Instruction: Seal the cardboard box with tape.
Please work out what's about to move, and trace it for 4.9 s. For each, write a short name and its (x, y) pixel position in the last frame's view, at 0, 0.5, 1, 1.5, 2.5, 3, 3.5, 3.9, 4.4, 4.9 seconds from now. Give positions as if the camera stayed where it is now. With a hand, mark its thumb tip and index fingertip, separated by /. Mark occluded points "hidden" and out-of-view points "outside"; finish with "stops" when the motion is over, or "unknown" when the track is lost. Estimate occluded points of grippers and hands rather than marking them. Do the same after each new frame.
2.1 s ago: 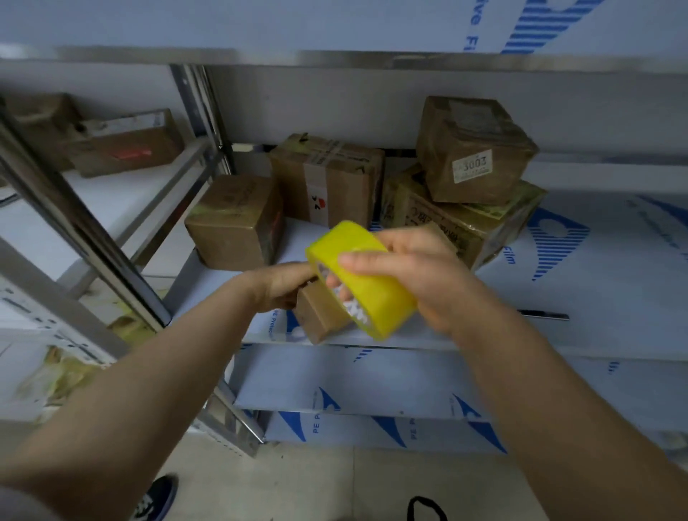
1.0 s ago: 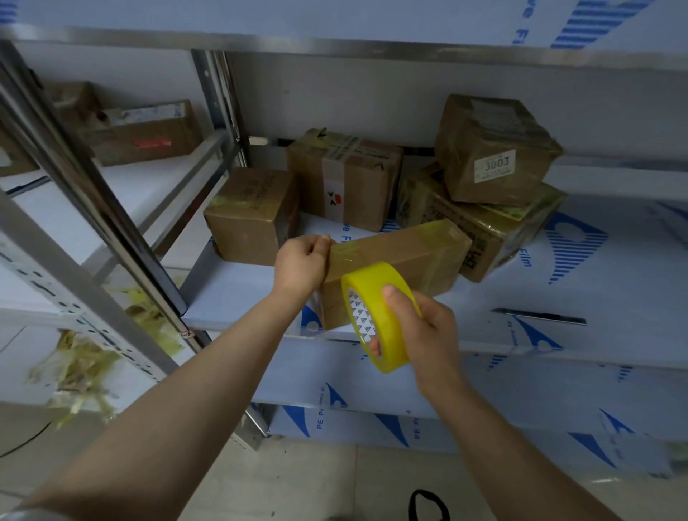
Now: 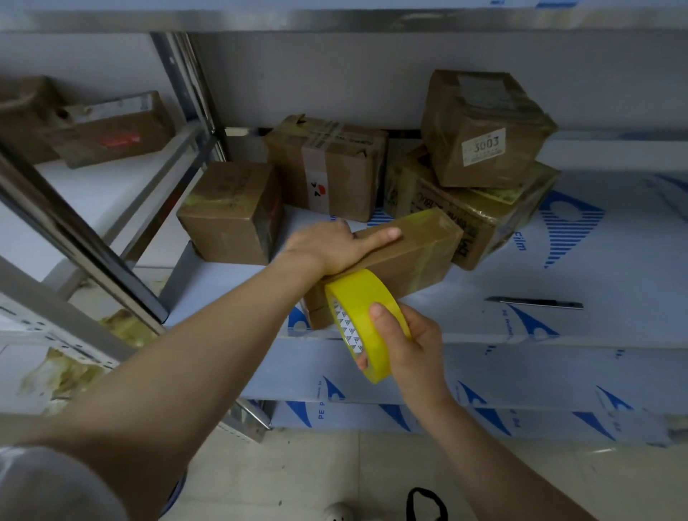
yellow tape roll: (365, 323) (367, 330) (365, 329) (355, 296) (360, 376) (357, 380) (343, 371) (345, 353) (348, 340) (349, 343)
long flat cardboard box with shipping label: (385, 263) (381, 260) (384, 258) (393, 267) (399, 270) stops
slim dark utility knife: (535, 302) (535, 302) (535, 302) (535, 302) (535, 302) (535, 302) (535, 302) (535, 302) (541, 307) (550, 278)
left hand: (393, 229)/(346, 248) (348, 270)/(331, 263) (343, 263)/(337, 253) (319, 236)/(318, 225) (356, 253)/(339, 220) (349, 284)/(331, 215) (356, 320)/(352, 339) (354, 308)/(354, 307) (362, 283)/(363, 294) (364, 285)/(363, 298)
right hand: (369, 307)/(360, 326) (372, 318)/(362, 337) (356, 318)/(344, 317) (358, 267)/(339, 278) (344, 359)/(343, 369) (347, 344)/(344, 365) (338, 325)/(329, 345) (410, 280)/(398, 235) (539, 295)/(537, 264) (559, 308)/(560, 301)

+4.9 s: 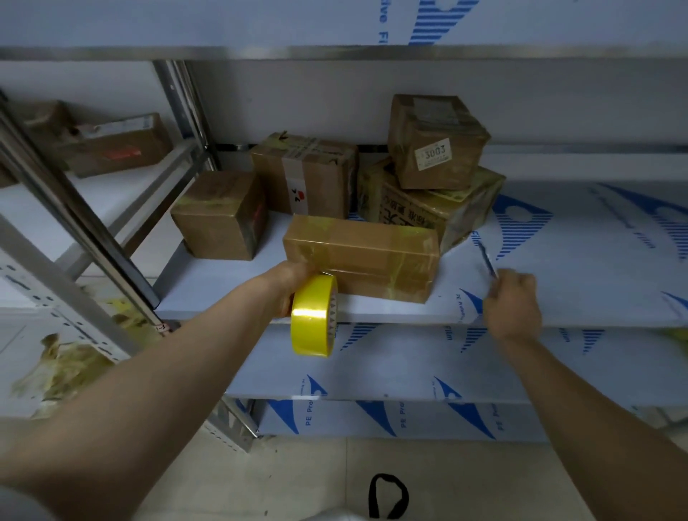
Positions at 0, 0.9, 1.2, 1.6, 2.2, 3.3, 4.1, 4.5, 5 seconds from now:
yellow tape roll: (314, 314) (311, 325) (310, 326) (309, 324) (308, 323) (294, 358) (297, 345) (292, 346) (274, 349)
slim dark utility knife: (487, 260) (317, 214) (340, 258) (331, 275) (508, 265) (493, 283) stops
left hand: (328, 265)/(325, 275) (324, 276)/(320, 286) (322, 276)/(319, 286) (320, 277)/(318, 286) (323, 275)/(319, 283) (305, 306)/(304, 309) (307, 292)/(305, 296) (304, 293)/(302, 298) (283, 300)/(285, 302)
right hand: (497, 286)/(500, 282) (317, 216)/(319, 210) (338, 255)/(340, 252) (361, 274)/(354, 276) (497, 256)/(496, 258) (310, 270)/(320, 210) (338, 269)/(314, 207) (328, 270)/(313, 212) (316, 269)/(312, 241)

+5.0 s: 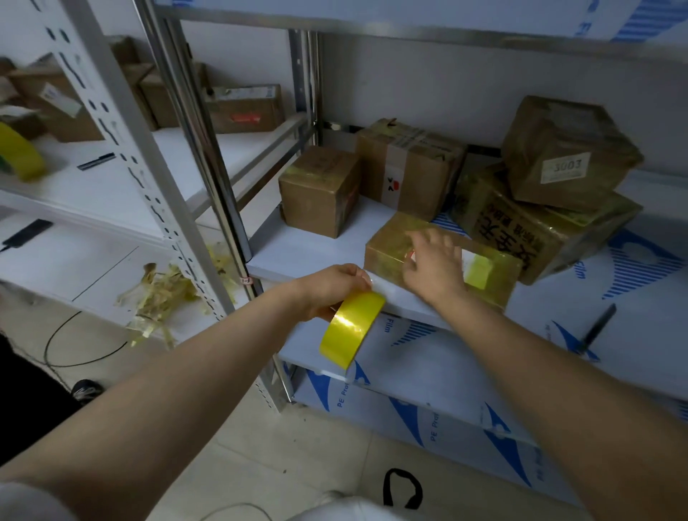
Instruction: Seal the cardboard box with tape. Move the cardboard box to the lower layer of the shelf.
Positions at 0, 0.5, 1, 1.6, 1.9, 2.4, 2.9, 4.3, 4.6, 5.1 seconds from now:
yellow tape roll: (351, 328) (382, 309) (404, 299) (414, 297) (415, 296) (383, 272) (358, 254) (390, 249) stops
long flat cardboard box with shipping label: (441, 264) (446, 265) (446, 265) (446, 265) (446, 265) (443, 267) (450, 241) (635, 300) outside outside
left hand: (369, 284)/(371, 286) (396, 270)/(398, 271) (409, 250)/(415, 261) (430, 256)/(422, 245) (429, 247)/(428, 253) (406, 247)/(404, 224) (389, 255)/(369, 214) (608, 240)/(580, 234) outside/(660, 263) outside
right hand: (405, 261)/(406, 233) (402, 265)/(411, 241) (424, 258)/(420, 252) (437, 249)/(433, 246) (434, 249)/(433, 243) (443, 298)/(480, 240) (463, 273)/(497, 242) outside outside outside

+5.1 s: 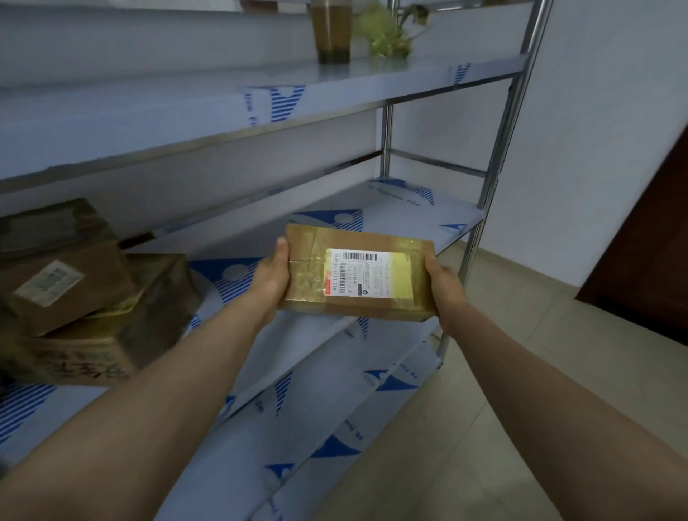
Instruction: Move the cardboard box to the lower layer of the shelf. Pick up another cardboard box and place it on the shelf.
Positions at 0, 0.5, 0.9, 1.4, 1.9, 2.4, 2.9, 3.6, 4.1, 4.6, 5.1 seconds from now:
long flat cardboard box with shipping label: (359, 272) (411, 227) (402, 198) (394, 190) (402, 192) (393, 181) (385, 182) stops
left hand: (284, 235)/(302, 256) (373, 210)/(381, 217) (374, 187)/(361, 194) (372, 193)/(366, 191) (393, 199)/(391, 199) (391, 190)/(395, 185) (412, 179)/(402, 177) (429, 247)/(403, 247) (358, 425)/(312, 433) outside outside
right hand: (428, 248)/(416, 266) (472, 227)/(467, 224) (452, 194)/(450, 190) (435, 183)/(435, 183) (436, 177)/(429, 182) (422, 177)/(418, 174) (424, 184)/(416, 187) (418, 234)/(403, 240) (337, 375)/(322, 386) outside outside

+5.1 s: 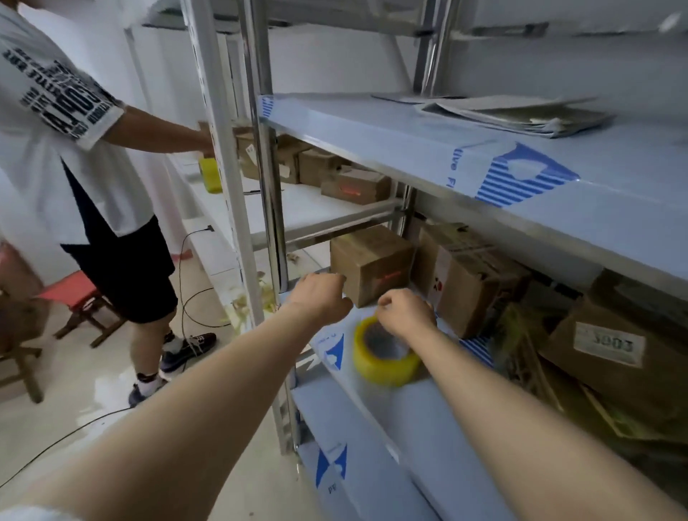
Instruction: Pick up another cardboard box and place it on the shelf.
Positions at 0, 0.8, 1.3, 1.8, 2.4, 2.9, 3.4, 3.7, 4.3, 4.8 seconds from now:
cube-shaped cardboard box with red sticker: (372, 263) (380, 246) (430, 292) (538, 384) (562, 454) (541, 477) (569, 440) (545, 428) (544, 461) (500, 436)
left hand: (349, 298)/(343, 278) (374, 263)/(359, 211) (367, 257)/(390, 226) (467, 282)/(484, 313) (508, 365)/(524, 375) (501, 368)/(548, 357) (504, 356)/(529, 389) (518, 328)/(501, 406) (463, 452)/(536, 343) (425, 368)/(467, 352)
right hand: (380, 306)/(379, 308) (390, 274)/(401, 270) (445, 287)/(430, 296) (617, 458)/(551, 404) outside (517, 513)/(461, 483) outside/(526, 489) (579, 473)/(547, 456) outside/(557, 501) (480, 489)/(508, 479)

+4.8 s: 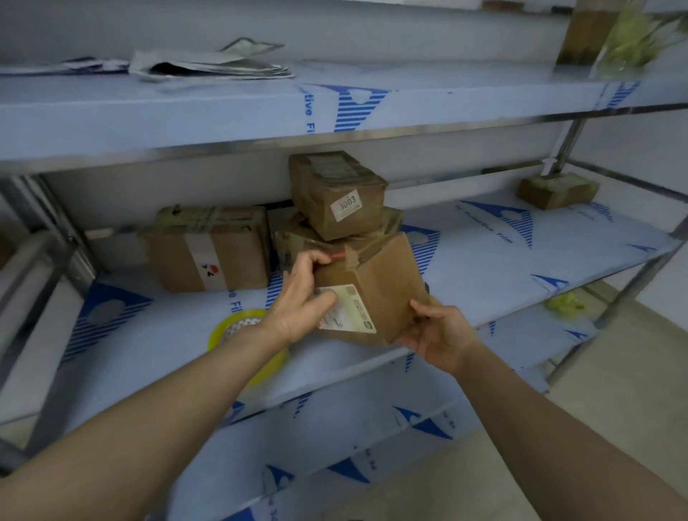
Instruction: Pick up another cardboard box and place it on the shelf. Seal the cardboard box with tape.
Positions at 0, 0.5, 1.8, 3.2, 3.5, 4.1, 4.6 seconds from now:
cube-shaped cardboard box with red sticker: (371, 288) (344, 301) stops
left hand: (333, 294)/(332, 263) (345, 314)/(338, 295) (351, 283)/(350, 254) (350, 284)/(348, 253) (350, 282)/(347, 254) (353, 279)/(350, 254) (352, 274)/(348, 250)
right hand: (404, 308)/(397, 295) (390, 318)/(391, 313) (367, 312)/(369, 291) (367, 303)/(363, 292) (369, 299)/(362, 292) (364, 286)/(361, 290) (374, 287)/(359, 288)

